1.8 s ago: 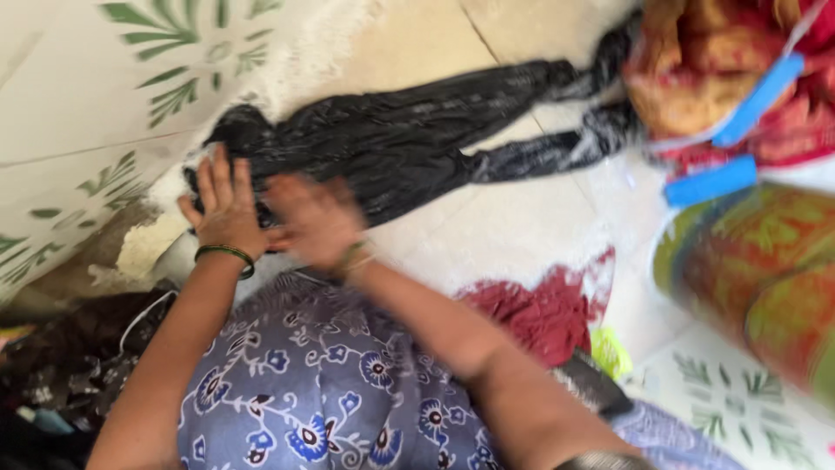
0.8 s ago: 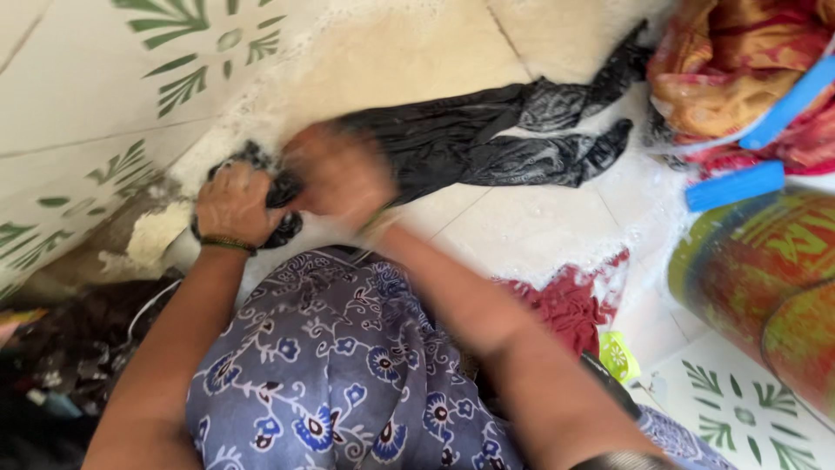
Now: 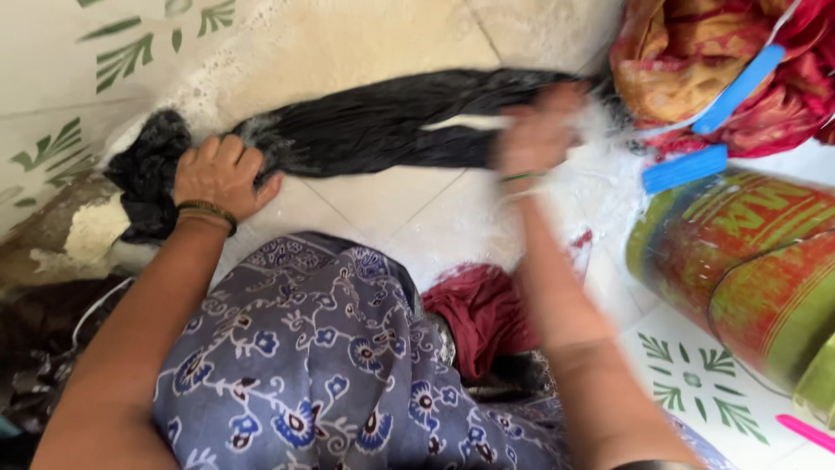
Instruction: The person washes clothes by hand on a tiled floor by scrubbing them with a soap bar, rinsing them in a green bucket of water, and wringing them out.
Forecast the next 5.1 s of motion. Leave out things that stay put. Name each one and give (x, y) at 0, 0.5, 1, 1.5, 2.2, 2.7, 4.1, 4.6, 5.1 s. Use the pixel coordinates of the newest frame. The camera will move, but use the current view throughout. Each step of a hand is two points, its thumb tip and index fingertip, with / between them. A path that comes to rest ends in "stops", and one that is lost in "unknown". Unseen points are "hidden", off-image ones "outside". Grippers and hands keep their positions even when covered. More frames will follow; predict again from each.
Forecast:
black leggings: (359, 128) (353, 136) (357, 136) (368, 134) (333, 141) (441, 133) (425, 122) (528, 60) (464, 105)
left hand: (279, 181)/(253, 171) (270, 183)/(242, 176) (265, 181)/(236, 178) (275, 180)/(245, 176) (239, 169)/(210, 138) (253, 180)/(233, 164) (327, 186)/(277, 97) (498, 46)/(491, 32) (490, 78)/(478, 62)
right hand: (465, 116)/(505, 90) (512, 97)/(550, 79) (486, 120)/(528, 88) (468, 140)/(521, 97) (406, 168)/(425, 138) (593, 145)/(618, 118) (597, 158)/(623, 144) (510, 65)/(514, 63) (473, 92)/(502, 57)

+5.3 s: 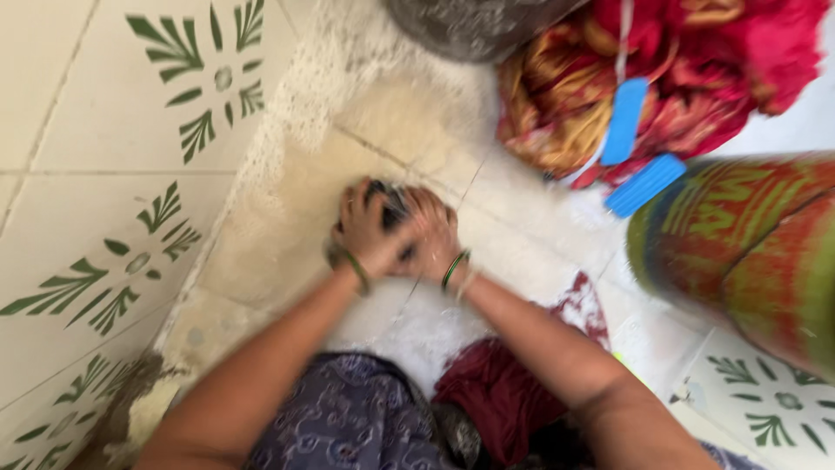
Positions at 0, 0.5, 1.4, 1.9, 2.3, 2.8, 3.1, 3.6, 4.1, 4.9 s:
black leggings: (391, 211) (393, 246) outside hidden hidden hidden hidden hidden hidden hidden
orange printed shorts: hidden hidden hidden (621, 37) (621, 37) (736, 61) outside (543, 368) (486, 460) (387, 260)
thick blue soap bar: (645, 185) (645, 185) (645, 185) (645, 185) (645, 185) (645, 185) (645, 185) (645, 185) (645, 185) (629, 226)
left hand: (413, 230)/(382, 206) (406, 253)/(392, 234) outside outside (539, 370)/(506, 302) (483, 354)/(458, 296) (539, 465)/(495, 361) (325, 347)/(344, 335) (466, 393)/(478, 359) (339, 340)/(296, 285)
right hand: (400, 250)/(416, 197) (391, 271)/(397, 227) outside (344, 430)/(335, 379) (621, 103)/(632, 70) (763, 63)/(809, 45) outside (643, 347)/(669, 348) (538, 469)/(547, 447) (590, 264)/(578, 244)

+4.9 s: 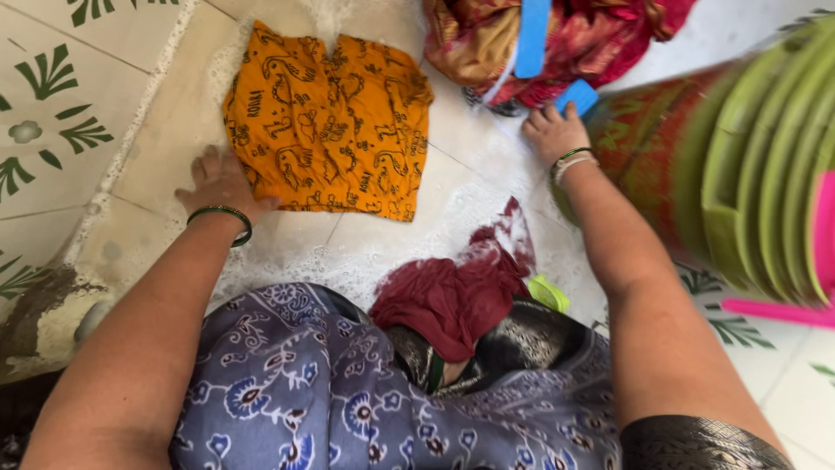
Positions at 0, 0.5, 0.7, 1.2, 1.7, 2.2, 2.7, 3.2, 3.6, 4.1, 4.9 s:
orange printed shorts: (333, 128) (335, 126) (340, 129) (339, 115) (337, 117) (381, 118) (332, 49) (307, 107) (317, 119) (326, 124) (314, 111)
thick blue soap bar: (574, 101) (584, 93) (586, 89) (304, 149) (352, 54) (373, 151) (457, 48) (304, 142) (321, 154) outside outside
left hand: (287, 208)/(238, 153) (307, 201)/(236, 156) (309, 206)/(241, 158) (311, 209)/(245, 157) (310, 209)/(244, 156) (318, 185)/(296, 150) (297, 150)/(307, 124) (306, 211)/(219, 147) (309, 219)/(226, 152) (314, 218)/(235, 155) (306, 225)/(229, 154)
right hand: (538, 139)/(527, 121) (546, 120)/(538, 106) (545, 113)/(532, 104) (313, 169)/(301, 131) (339, 85)/(336, 56) (342, 155)/(332, 125) (420, 54)/(422, 19) (292, 166)/(272, 141) (329, 176)/(313, 157) (393, 91)/(403, 58) (272, 117)/(269, 81)

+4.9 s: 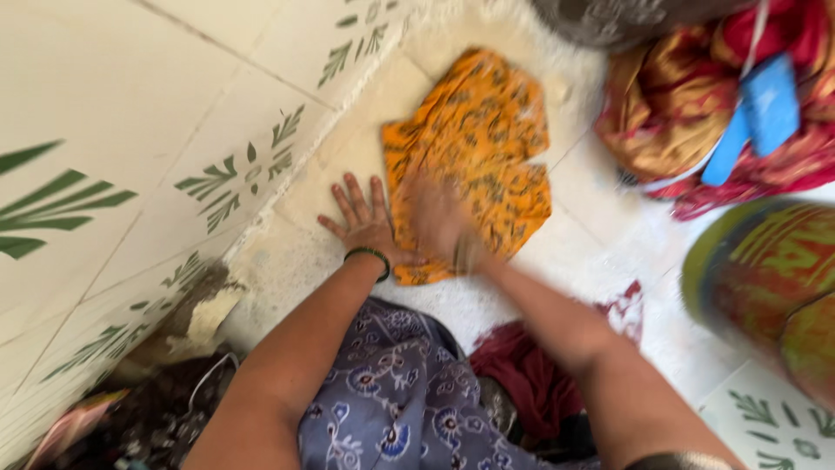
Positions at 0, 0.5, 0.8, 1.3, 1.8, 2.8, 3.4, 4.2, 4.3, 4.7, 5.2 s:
orange printed shorts: (470, 159) (467, 157) (461, 162) (464, 173) (482, 104) (482, 109) (507, 181) (517, 131) (509, 135) (502, 182) (503, 173)
left hand: (426, 264)/(370, 176) (426, 261)/(370, 171) (426, 256)/(369, 168) (433, 248)/(388, 170) (505, 166)/(491, 114) (469, 107)/(464, 93) (522, 183)/(515, 187) (471, 212)/(482, 163) (472, 232)/(473, 191) (462, 250)/(402, 167) (461, 245)/(404, 169)
right hand: (431, 159)/(439, 123) (411, 253)/(403, 200) (428, 171)/(445, 124) (445, 198)/(451, 153) (551, 183)/(582, 155) (478, 132)/(487, 108) (505, 178)/(506, 173) (522, 209)/(539, 195) (523, 216)/(535, 211) (504, 177)/(509, 148) (451, 155)/(457, 107)

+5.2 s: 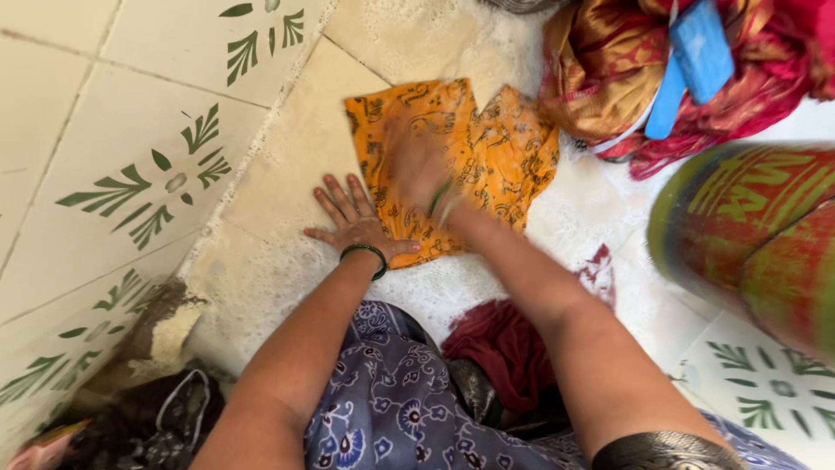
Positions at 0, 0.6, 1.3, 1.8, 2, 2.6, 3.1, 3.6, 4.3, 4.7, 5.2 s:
orange printed shorts: (450, 167) (444, 174) (453, 167) (438, 214) (505, 220) (537, 246) (518, 242) (503, 235) (589, 371) (540, 292) (502, 278)
left hand: (419, 247)/(350, 178) (419, 250)/(351, 174) (423, 243)/(360, 162) (438, 265)/(427, 180) (473, 248)/(497, 213) (509, 185)/(512, 191) (514, 202)/(509, 210) (516, 188)/(518, 193) (622, 410)/(632, 358) (583, 270)/(559, 265) (472, 243)/(485, 240)
right hand: (395, 158)/(392, 108) (447, 172)/(459, 118) (479, 162)/(505, 125) (448, 207)/(445, 177) (547, 199)/(579, 153) (546, 237)/(540, 224) (539, 228)/(549, 222) (527, 247)/(530, 234) (563, 382)/(541, 340) (505, 295)/(517, 270) (484, 295)/(500, 259)

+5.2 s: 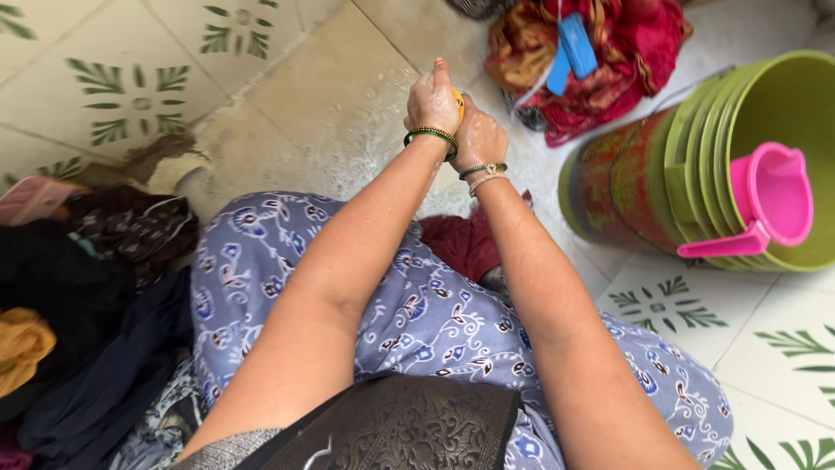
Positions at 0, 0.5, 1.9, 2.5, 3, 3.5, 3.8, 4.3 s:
orange printed shorts: (457, 110) outside hidden hidden hidden hidden hidden hidden
thick blue soap bar: (577, 44) (577, 44) (582, 43) (480, 74) (595, 114) (591, 135) (576, 127) (546, 134)
thin blue soap bar: (558, 72) (558, 72) (558, 72) (477, 137) (569, 172) (547, 172) (534, 168) (517, 172)
red and gold sari: (584, 63) (584, 63) (584, 63) (528, 50) (498, 61) (524, 40) (446, 14) (413, 59)
left hand: (441, 57)/(448, 82) outside (503, 117)/(483, 107) (377, 58)/(367, 49) (587, 66)/(612, 10) outside outside (495, 67)/(499, 33)
right hand: (443, 127)/(456, 98) (310, 102)/(317, 68) (569, 59)/(603, 39) (469, 93)/(463, 72) (581, 131)/(600, 113) (567, 141)/(583, 134) (554, 133)/(570, 123) (528, 141)/(539, 129)

